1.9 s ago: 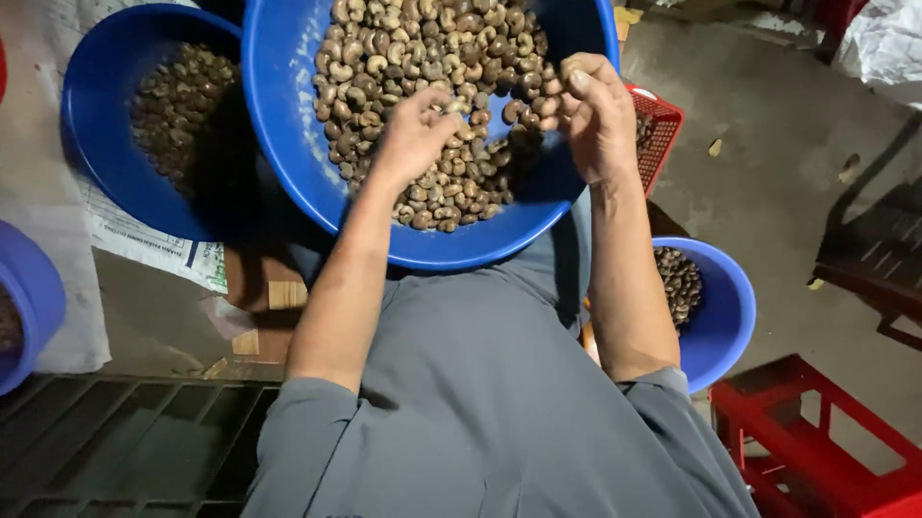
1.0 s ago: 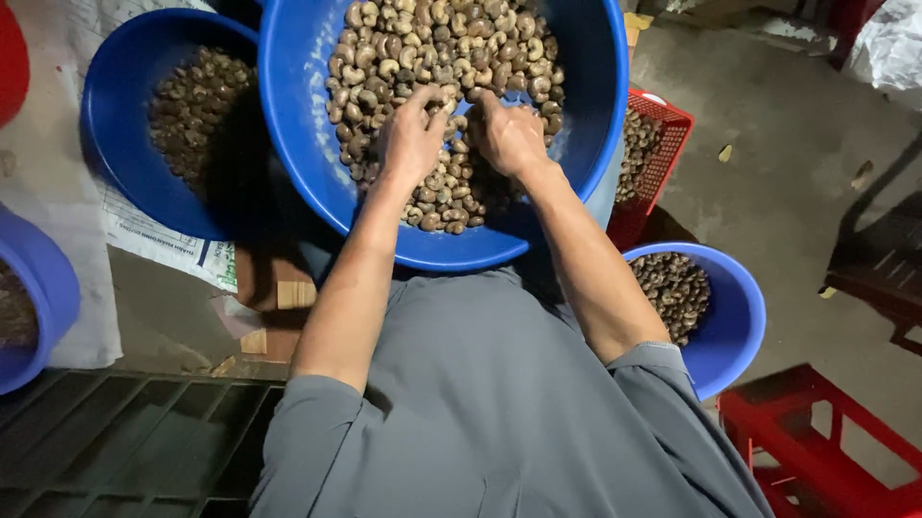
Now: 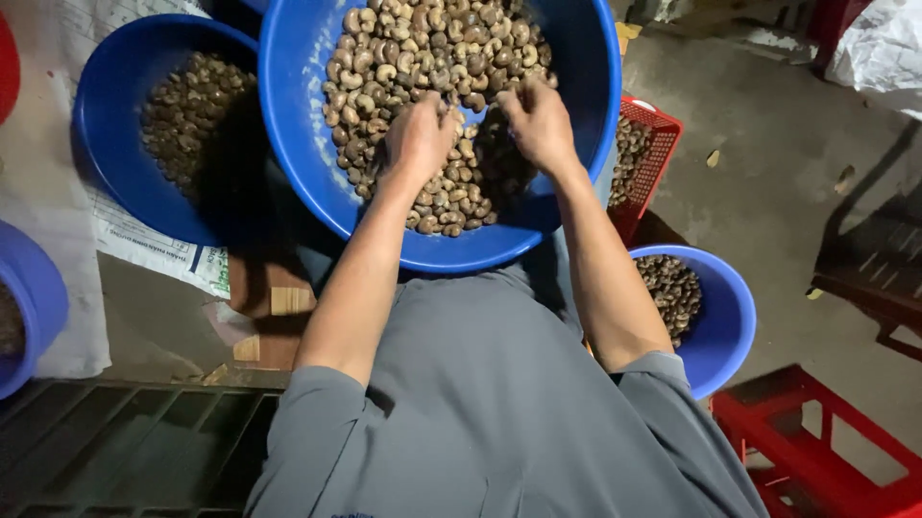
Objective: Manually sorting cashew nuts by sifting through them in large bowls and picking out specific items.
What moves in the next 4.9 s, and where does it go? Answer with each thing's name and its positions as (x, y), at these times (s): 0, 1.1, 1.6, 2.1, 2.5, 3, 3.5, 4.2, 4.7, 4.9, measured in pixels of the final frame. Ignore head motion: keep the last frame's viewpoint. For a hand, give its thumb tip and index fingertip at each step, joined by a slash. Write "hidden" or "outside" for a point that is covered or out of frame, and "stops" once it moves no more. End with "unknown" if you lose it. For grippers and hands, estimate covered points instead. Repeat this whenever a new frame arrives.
handful of cashew nuts: hidden (510, 117) (505, 127) (500, 137) hidden hidden hidden (524, 128) hidden hidden
left hand: (449, 112)/(439, 111) (444, 139)/(437, 113) (430, 110)/(429, 115) (405, 91)/(429, 104) (415, 93)/(426, 101) (441, 157)/(438, 138) (443, 140)/(440, 135) (444, 123)/(446, 119) (437, 84)/(452, 94) (434, 85)/(444, 96)
right hand: (504, 95)/(512, 103) (517, 69)/(495, 83) (480, 136)/(481, 105) (479, 107)/(483, 116) (465, 156)/(465, 135) (475, 142)/(474, 133) (459, 143)/(462, 129) (522, 101)/(518, 96) (479, 108)/(489, 99) (473, 121)/(478, 100)

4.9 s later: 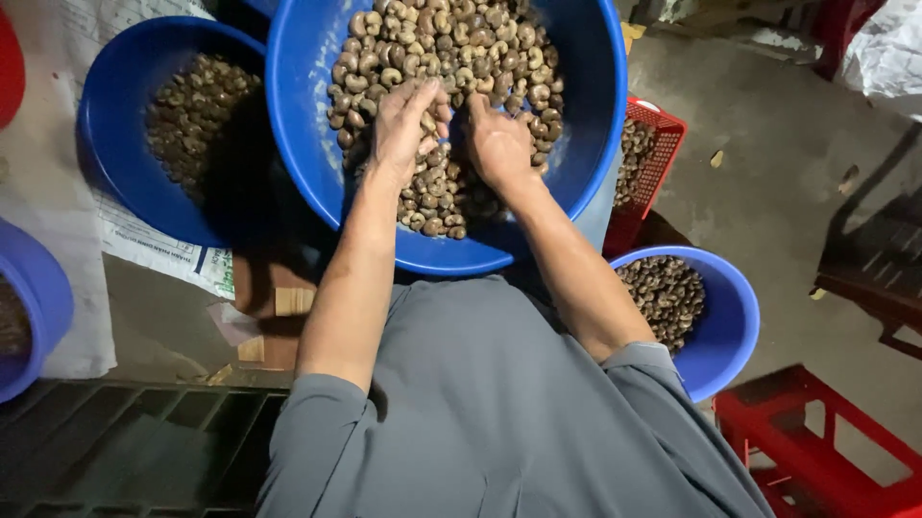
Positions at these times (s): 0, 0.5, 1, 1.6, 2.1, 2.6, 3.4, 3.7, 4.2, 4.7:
handful of cashew nuts: hidden hidden (550, 128) (528, 140) hidden hidden (507, 143) (584, 152) (674, 288) hidden
left hand: (436, 85)/(446, 96) (452, 117)/(455, 96) (462, 128)/(459, 109) (478, 129)/(470, 109) (461, 100)/(467, 106) (441, 87)/(442, 106) (513, 106)/(526, 97) (482, 94)/(487, 87) (481, 154)/(490, 143) (523, 148)/(535, 118)
right hand: (475, 122)/(479, 100) (483, 120)/(496, 140) (565, 79)/(549, 101) (526, 98)/(524, 101) (492, 130)/(495, 119) (485, 125)/(492, 99) (525, 75)/(514, 113) (614, 109)/(584, 122) (699, 267)/(688, 273) (661, 245)/(677, 240)

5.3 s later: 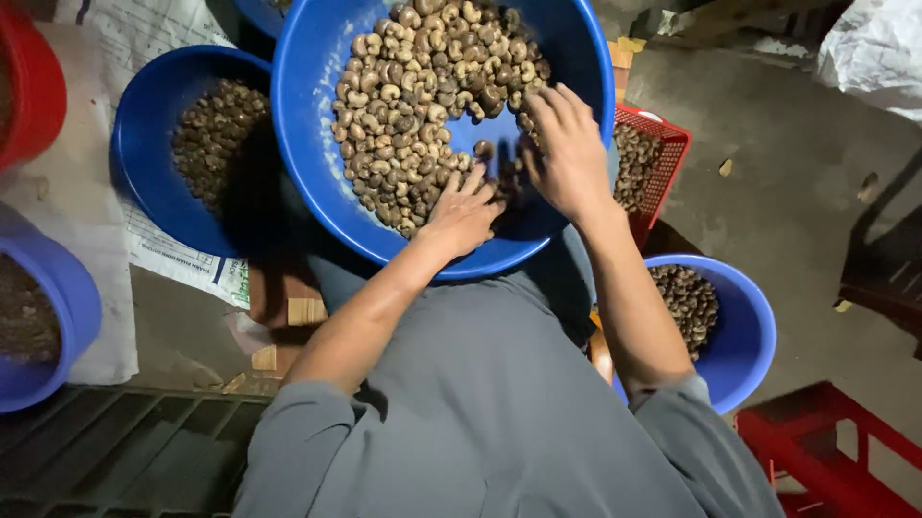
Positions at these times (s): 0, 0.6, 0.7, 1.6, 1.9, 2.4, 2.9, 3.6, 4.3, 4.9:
left hand: (488, 231)/(500, 202) (453, 168)/(465, 154) (445, 162)/(449, 138) (522, 140)/(536, 124) (486, 118)/(510, 81) (463, 167)/(495, 143) (458, 213)/(474, 205) (461, 130)/(468, 110) (462, 117)/(470, 142) (444, 117)/(454, 144)
right hand: (536, 148)/(533, 95) (498, 205)/(499, 167) (492, 211)/(497, 173) (490, 212)/(499, 190) (496, 212)/(497, 181) (492, 223)/(494, 182) (509, 149)/(502, 130) (499, 128)/(501, 125) (497, 113)/(495, 111) (469, 127)/(475, 113)

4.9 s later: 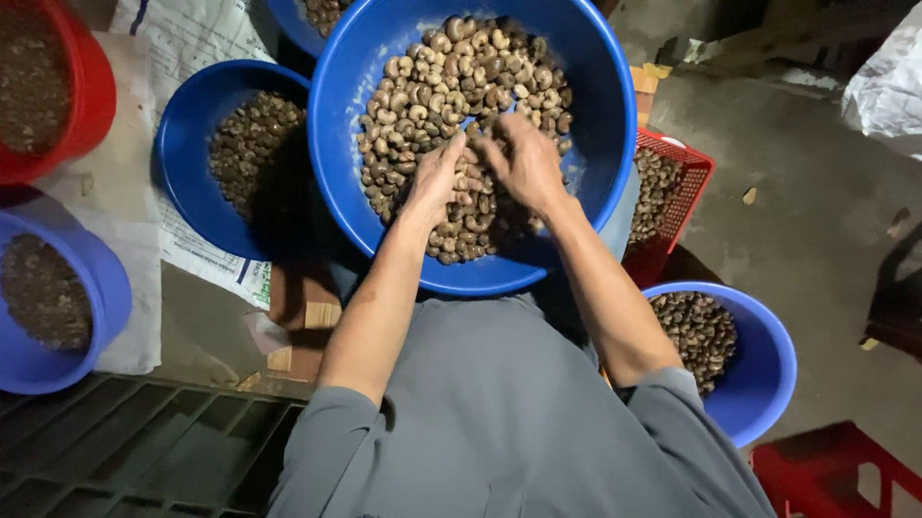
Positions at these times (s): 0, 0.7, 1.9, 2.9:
large blue basin of cashews: (471, 138) (472, 149) (485, 138) (463, 158)
left hand: (462, 133)/(471, 158) (404, 172)/(394, 218) (504, 244)/(480, 264) (476, 235)/(459, 259)
right hand: (486, 142)/(492, 129) (590, 93)/(607, 74) outside outside

